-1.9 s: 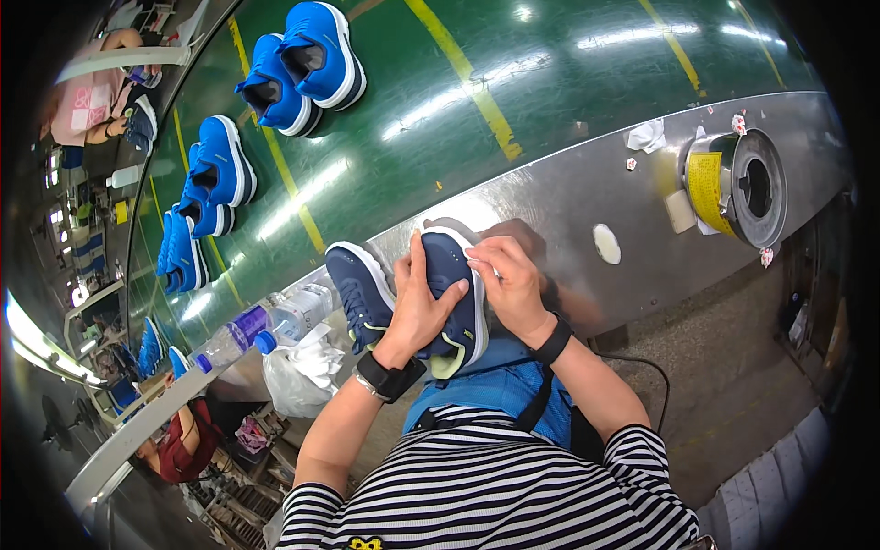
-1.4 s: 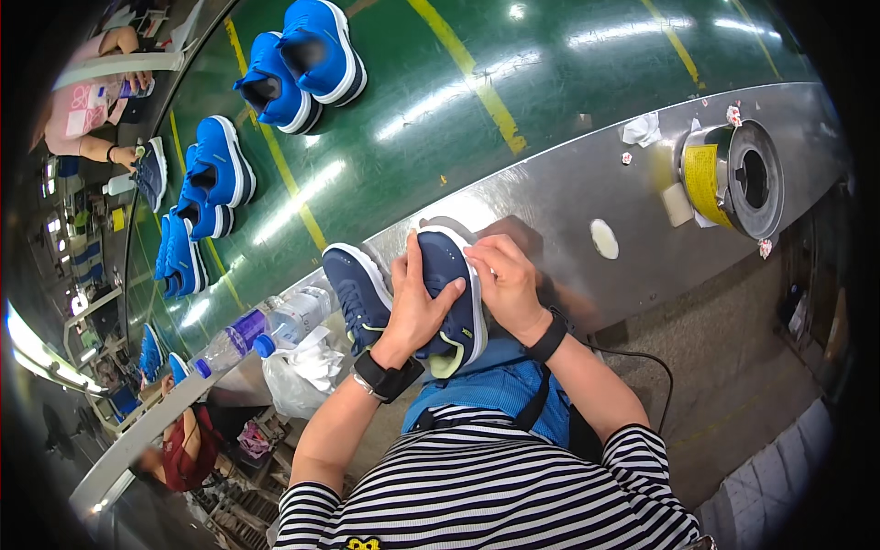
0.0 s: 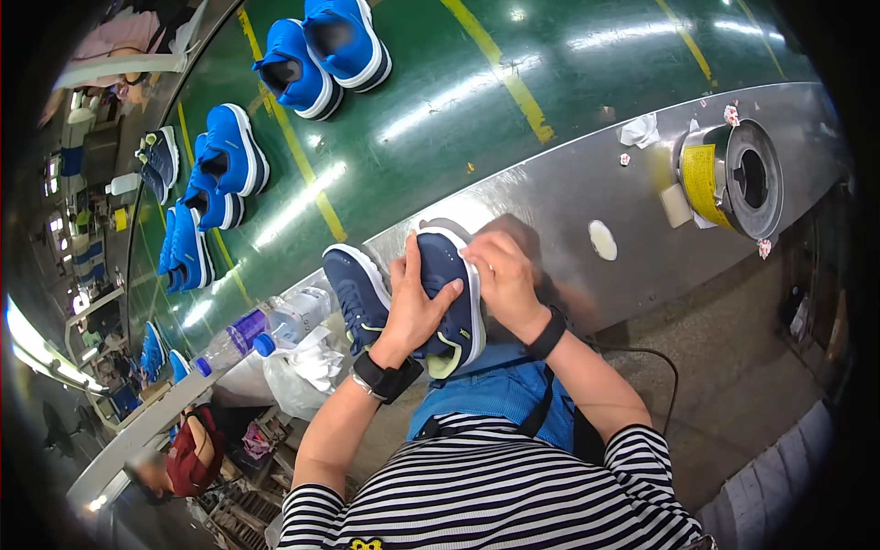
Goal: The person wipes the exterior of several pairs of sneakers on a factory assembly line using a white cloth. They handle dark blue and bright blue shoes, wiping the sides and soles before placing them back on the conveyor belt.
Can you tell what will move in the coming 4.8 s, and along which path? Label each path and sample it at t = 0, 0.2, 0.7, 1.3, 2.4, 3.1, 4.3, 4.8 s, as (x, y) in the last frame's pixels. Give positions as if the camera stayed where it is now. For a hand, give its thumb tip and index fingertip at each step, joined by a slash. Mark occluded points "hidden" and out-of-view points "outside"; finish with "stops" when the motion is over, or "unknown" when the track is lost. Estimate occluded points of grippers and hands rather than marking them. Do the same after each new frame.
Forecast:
navy sneaker with white sole: (448, 298) (451, 300) (451, 300) (449, 299) (449, 299) (450, 297) outside outside
navy sneaker with white sole: (356, 293) (356, 293) (356, 293) (356, 293) (356, 293) (419, 293) outside outside
small white cloth: hidden hidden hidden hidden (523, 279) (537, 269) (537, 269) (564, 235)
bright blue sneaker: (294, 71) (294, 71) (294, 71) (294, 71) (294, 71) (294, 71) (305, 124) (353, 318)
bright blue sneaker: (346, 39) (346, 39) (346, 39) (346, 39) (346, 39) (346, 39) (383, 94) (417, 297)
left hand: (457, 288)/(407, 234) (458, 287)/(407, 234) (458, 289)/(407, 233) (458, 290)/(409, 236) (465, 281)/(410, 237) (426, 341)/(417, 312) (409, 200)/(385, 162) (452, 381)/(441, 357)
right hand: (479, 265)/(473, 262) (477, 261)/(472, 259) (477, 263)/(471, 256) (478, 268)/(471, 264) (525, 275)/(523, 264) (455, 359)/(426, 349) (641, 143)/(622, 97) (588, 236)/(571, 224)

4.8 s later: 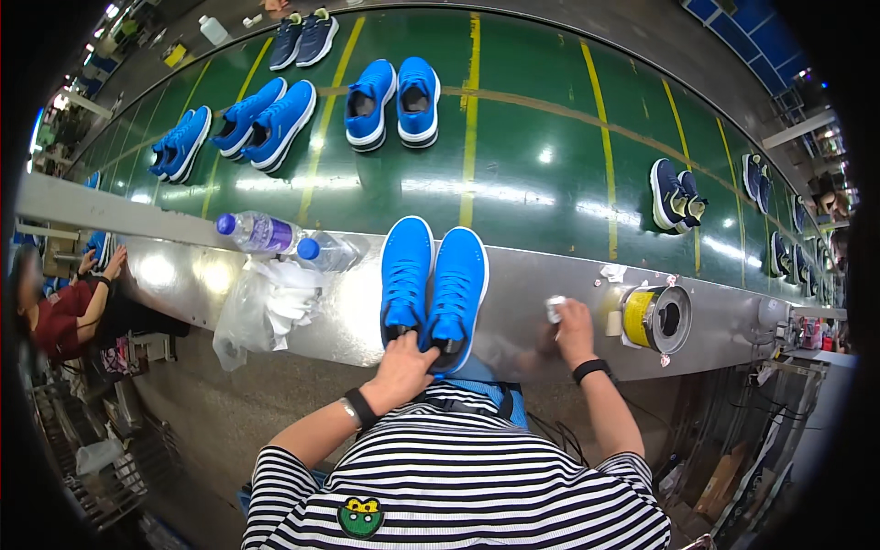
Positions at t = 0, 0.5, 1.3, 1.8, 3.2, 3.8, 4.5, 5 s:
bright blue sneaker: (406, 282) (406, 287) (414, 301) (415, 297) (419, 304) (423, 297) (421, 295) (426, 240)
bright blue sneaker: (457, 296) (459, 297) (495, 301) (499, 302) (485, 298) (485, 298) (493, 296) (506, 257)
left hand: (433, 376)/(437, 352) (398, 322)/(388, 295) (403, 333)/(409, 310) (390, 316)/(401, 311) (399, 333)/(378, 295) (402, 321)/(387, 297) (396, 286)/(405, 284) (390, 229)/(416, 229)
right hand: (562, 320)/(556, 308) (461, 328)/(476, 304) (502, 324)/(495, 311) (510, 328)/(506, 310) (530, 341)/(539, 310) (658, 514)/(686, 499) (511, 300)/(512, 282) (539, 242)/(513, 239)

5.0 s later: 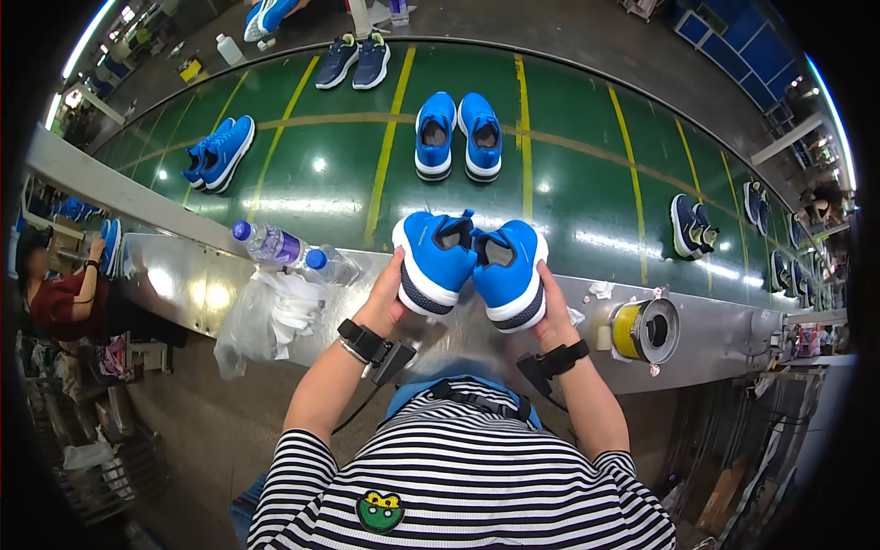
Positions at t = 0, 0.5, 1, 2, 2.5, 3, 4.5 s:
bright blue sneaker: (435, 258) (447, 252) (448, 247) (451, 290) (584, 185) stops
bright blue sneaker: (509, 272) (508, 254) (510, 252) (502, 284) (617, 187) (619, 197) (619, 197)
bright blue sneaker: (435, 136) (435, 136) (435, 136) (435, 136) (485, 94) (511, 111) (376, 289)
bright blue sneaker: (480, 136) (480, 136) (480, 136) (480, 136) (480, 136) (554, 105) (434, 288)
left hand: (401, 246)/(425, 249) (414, 248)/(450, 248) (422, 251)/(449, 252) (446, 312)/(433, 301) (462, 175)/(480, 147) (491, 207)/(492, 191) (385, 333)/(395, 314)
right hand: (539, 260)/(515, 259) (530, 257)/(505, 250) (534, 266)/(503, 258) (461, 365)/(459, 339) (586, 238)/(590, 222) (539, 268)/(549, 239) (481, 329)/(476, 316)

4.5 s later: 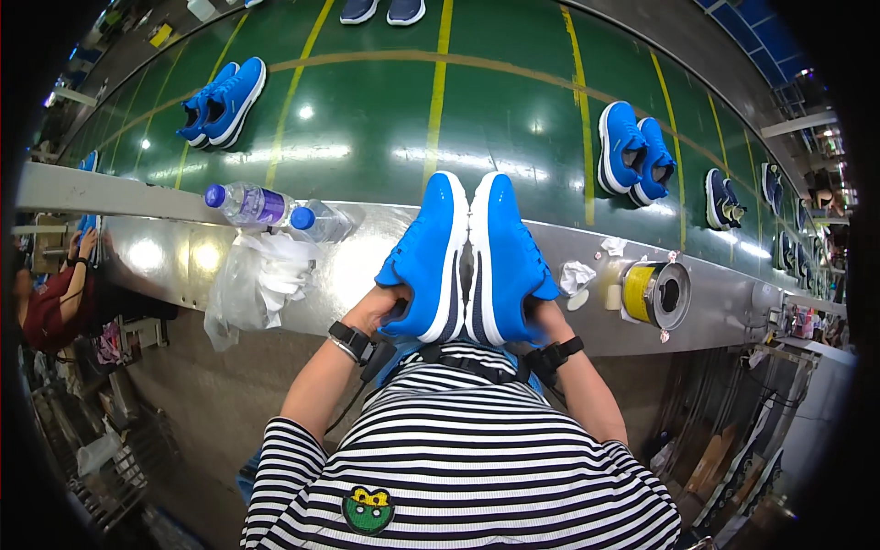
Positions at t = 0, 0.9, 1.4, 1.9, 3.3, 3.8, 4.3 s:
bright blue sneaker: (429, 261) (412, 257) (403, 261) (425, 255) (404, 221) (409, 221) (403, 199)
bright blue sneaker: (505, 261) (515, 269) (504, 265) (482, 258) (500, 230) (501, 232) (479, 205)
left hand: (412, 297)/(421, 275) (393, 295)/(379, 245) (367, 299)/(361, 253) (422, 309)/(393, 262) (370, 203)/(395, 210) (368, 208)/(393, 211) (382, 211)/(412, 207)
right hand: (517, 291)/(509, 276) (523, 311)/(541, 265) (534, 318)/(535, 272) (482, 318)/(496, 272) (539, 229)/(515, 230) (539, 229)/(512, 227) (510, 213)/(480, 201)

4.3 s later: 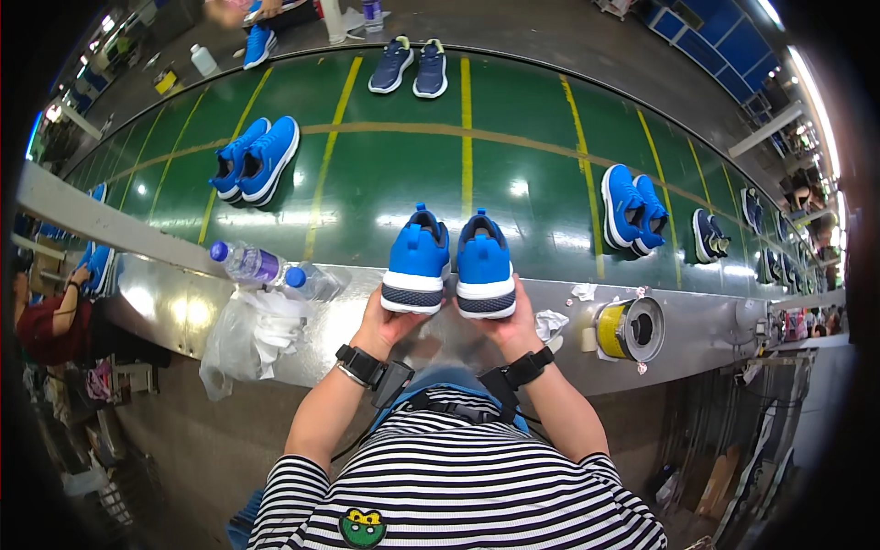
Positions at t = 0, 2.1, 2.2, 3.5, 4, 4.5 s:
bright blue sneaker: (417, 261) (501, 181) stops
bright blue sneaker: (484, 265) (537, 182) stops
bright blue sneaker: (239, 159) (305, 157) (310, 160) (359, 294) (336, 301) (338, 309)
bright blue sneaker: (270, 159) (348, 145) (358, 148) (418, 302) (419, 305) (420, 311)
left hand: (395, 273)/(423, 269) (328, 196)/(319, 176) (337, 209)/(330, 186) (367, 337)/(357, 302) (343, 334)/(328, 296) (337, 345)/(323, 305)
right hand: (514, 271)/(485, 262) (455, 276)/(460, 256) (447, 279)/(457, 251) (443, 344)/(456, 311) (451, 342)/(471, 301) (456, 351)/(472, 311)

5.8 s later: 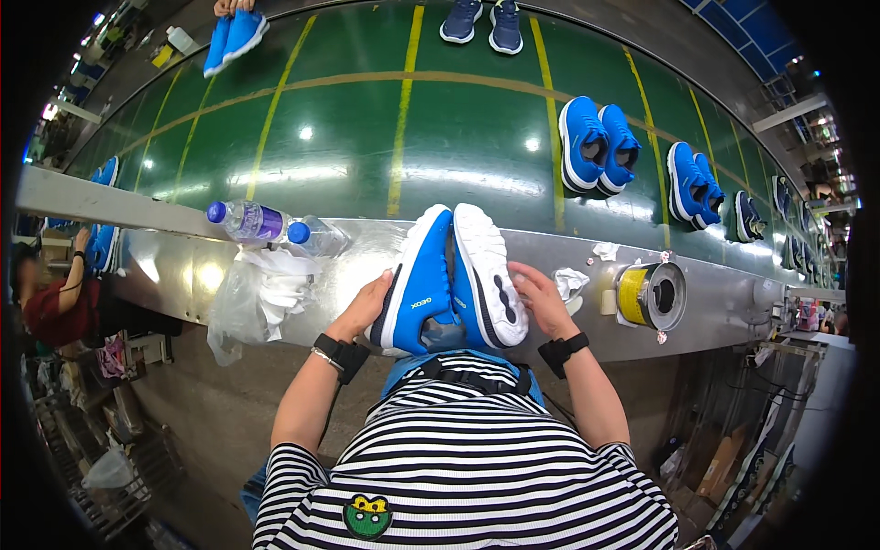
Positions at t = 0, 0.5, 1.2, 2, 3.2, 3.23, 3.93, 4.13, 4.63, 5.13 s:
small white cloth: (569, 285) (569, 285) (569, 285) (569, 285) (569, 285) (569, 285) (569, 285) (569, 285) (569, 285) (553, 292)
bright blue sneaker: (417, 282) (421, 277) (406, 266) (395, 239) (400, 252) (397, 253) (398, 263) (398, 263) (390, 269) (384, 274)
bright blue sneaker: (485, 278) (486, 276) (482, 271) (491, 242) (454, 250) (455, 250) (473, 256) (472, 257) (449, 261) (451, 263)
left hand: (390, 270)/(401, 280) (392, 269)/(398, 270) (373, 258)/(385, 263) (355, 229)/(384, 233) (393, 295)/(398, 281) (386, 297)/(394, 285) (387, 306)/(397, 296) (384, 307)/(393, 295) (379, 316)/(380, 292) (336, 297)/(334, 280)
right hand: (515, 282)/(508, 267) (496, 305)/(510, 266) (502, 300)/(505, 263) (516, 248)/(507, 237) (467, 284)/(468, 269) (471, 286)/(468, 272) (495, 294)/(486, 282) (496, 291)/(486, 285) (480, 301)/(485, 279) (566, 277)/(564, 272)

